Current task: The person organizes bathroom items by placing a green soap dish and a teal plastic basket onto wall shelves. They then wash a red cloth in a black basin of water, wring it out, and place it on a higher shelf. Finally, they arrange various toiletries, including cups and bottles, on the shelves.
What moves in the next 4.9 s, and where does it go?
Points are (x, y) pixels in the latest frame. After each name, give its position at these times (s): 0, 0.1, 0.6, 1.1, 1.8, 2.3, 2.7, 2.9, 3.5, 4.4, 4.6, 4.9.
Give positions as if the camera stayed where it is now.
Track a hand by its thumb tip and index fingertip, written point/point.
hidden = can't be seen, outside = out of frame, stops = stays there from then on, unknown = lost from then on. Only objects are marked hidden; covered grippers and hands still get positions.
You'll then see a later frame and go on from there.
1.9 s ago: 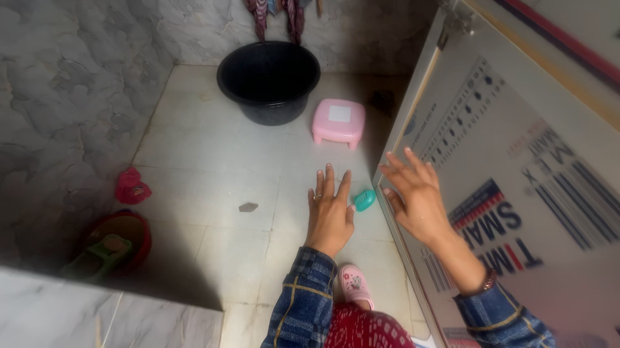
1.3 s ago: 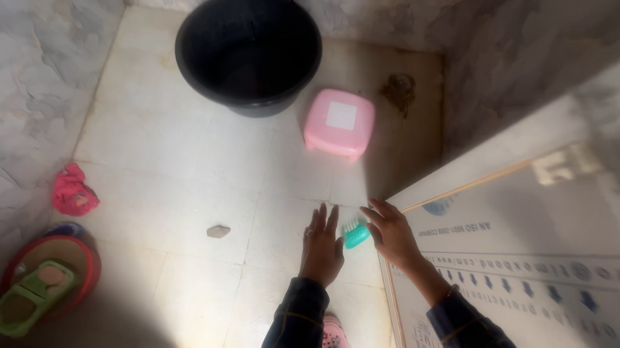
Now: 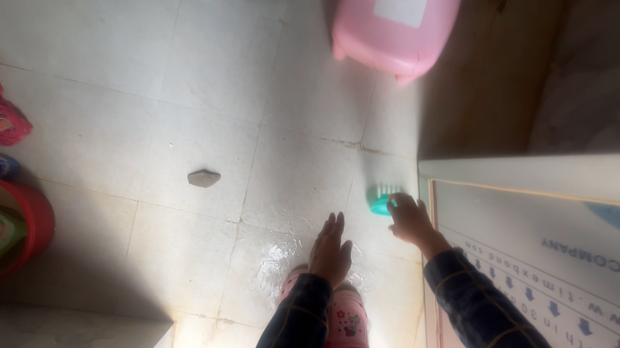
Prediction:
teal slotted soap dish: (384, 204) (384, 206) (370, 209) (327, 212) hidden hidden hidden hidden hidden hidden hidden hidden
left hand: (346, 241)/(337, 212) (346, 240)/(336, 211) (343, 240)/(334, 211) (307, 247)/(284, 218) unknown
right hand: (392, 228)/(389, 204) (393, 233)/(390, 214) (383, 226)/(383, 202) (358, 241)/(355, 209) unknown

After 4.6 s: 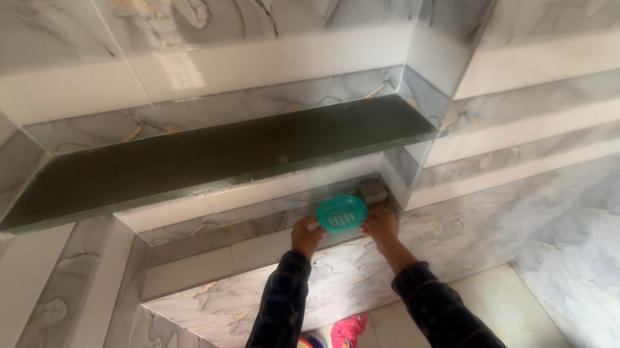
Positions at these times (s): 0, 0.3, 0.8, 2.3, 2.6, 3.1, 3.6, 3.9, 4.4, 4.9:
left hand: (324, 227)/(321, 221) (329, 222)/(320, 208) (334, 260)/(320, 243) outside outside outside outside outside outside outside
right hand: (365, 220)/(363, 219) (358, 218)/(356, 216) (383, 254)/(379, 245) outside outside outside outside outside outside outside

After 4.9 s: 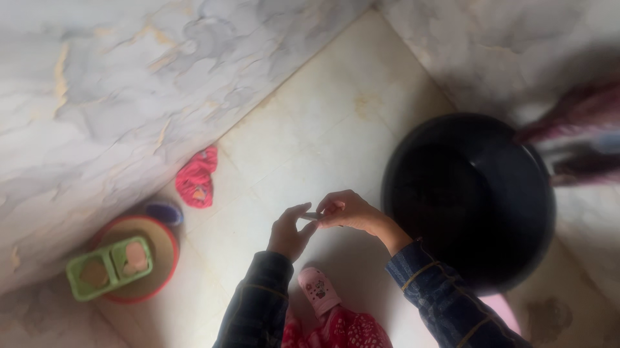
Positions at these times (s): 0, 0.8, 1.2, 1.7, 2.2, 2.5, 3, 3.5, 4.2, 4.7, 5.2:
flat grey stone: (311, 216) (514, 231) (583, 218) hidden hidden hidden hidden (499, 177) (351, 188) (233, 215) (20, 141)
left hand: (315, 223)/(307, 205) (509, 217)/(499, 201) outside outside outside outside outside (492, 165)/(488, 165) (321, 207)/(320, 193) (190, 269)/(194, 242) (5, 216)/(11, 183)
right hand: (318, 225)/(318, 216) (488, 220)/(482, 219) (551, 209)/(538, 212) (535, 194)/(529, 191) (569, 165)/(562, 157) (552, 174)/(548, 165) (522, 199)/(519, 191) (489, 185)/(481, 173) (350, 191)/(346, 175) (235, 217)/(239, 195) outside/(31, 127)

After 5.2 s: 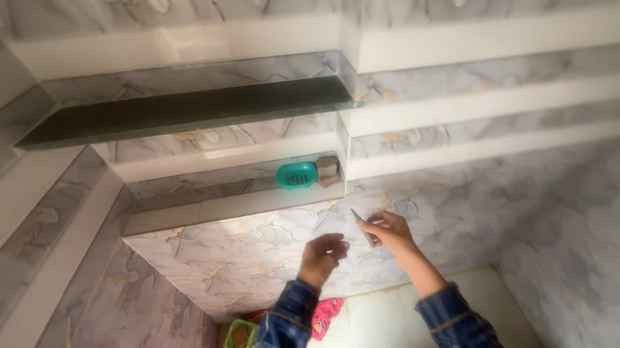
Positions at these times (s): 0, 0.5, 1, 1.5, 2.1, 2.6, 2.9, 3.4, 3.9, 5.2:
flat grey stone: (363, 227) (318, 170) (338, 148) (328, 161) (326, 167) (326, 167) hidden hidden hidden hidden
red-rimmed basin: (264, 336) (264, 336) (264, 336) (264, 336) (264, 336) (264, 336) (264, 336) (264, 336) (264, 336) outside
left hand: (348, 247)/(345, 238) (317, 215)/(307, 207) (291, 213)/(282, 205) (283, 224)/(274, 218) (254, 291)/(237, 288) (236, 335)/(226, 330) outside outside outside outside
right hand: (362, 224)/(366, 225) (312, 178)/(318, 169) (322, 168)/(327, 159) (305, 181)/(308, 174) (294, 257)/(292, 252) (277, 308)/(276, 305) (279, 336)/(278, 332) outside (289, 340)/(287, 325) (258, 341)/(260, 333)

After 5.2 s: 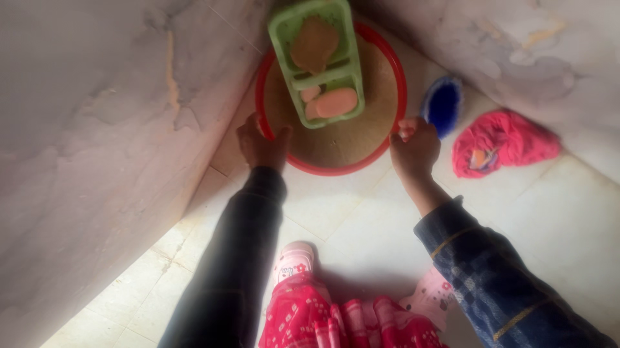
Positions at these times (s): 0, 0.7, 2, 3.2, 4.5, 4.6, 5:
green two-compartment soap tray with soaps: (318, 61) (324, 69) (391, 176) (383, 169) (419, 125) (418, 135) (447, 195)
red cloth: (502, 143) (502, 143) (502, 143) (493, 162) (474, 176) (480, 176) (455, 162)
left hand: (286, 132)/(259, 114) (286, 150)/(265, 123) (450, 228)/(438, 202) (440, 191)/(438, 176) (513, 153)/(513, 142) (522, 165)/(519, 153) outside
right hand: (385, 135)/(393, 124) (323, 83)/(323, 87) (451, 225)/(437, 207) (520, 176)/(517, 173) (584, 214)/(557, 200) (595, 218)/(570, 201) outside

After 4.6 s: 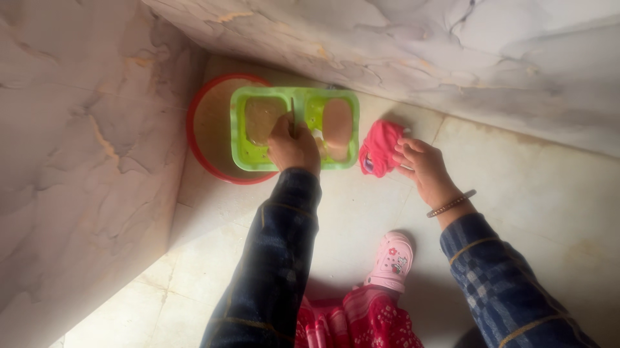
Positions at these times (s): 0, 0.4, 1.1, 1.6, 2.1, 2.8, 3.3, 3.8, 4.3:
green two-compartment soap tray with soaps: (294, 129) (246, 167) (126, 127) outside outside outside outside outside hidden
red cloth: (382, 148) (365, 141) stops
left hand: (299, 123)/(298, 117) (251, 168)/(255, 146) (135, 107)/(133, 83) unknown
right hand: (404, 146)/(397, 141) (372, 134)/(363, 121) (310, 85)/(311, 59) unknown

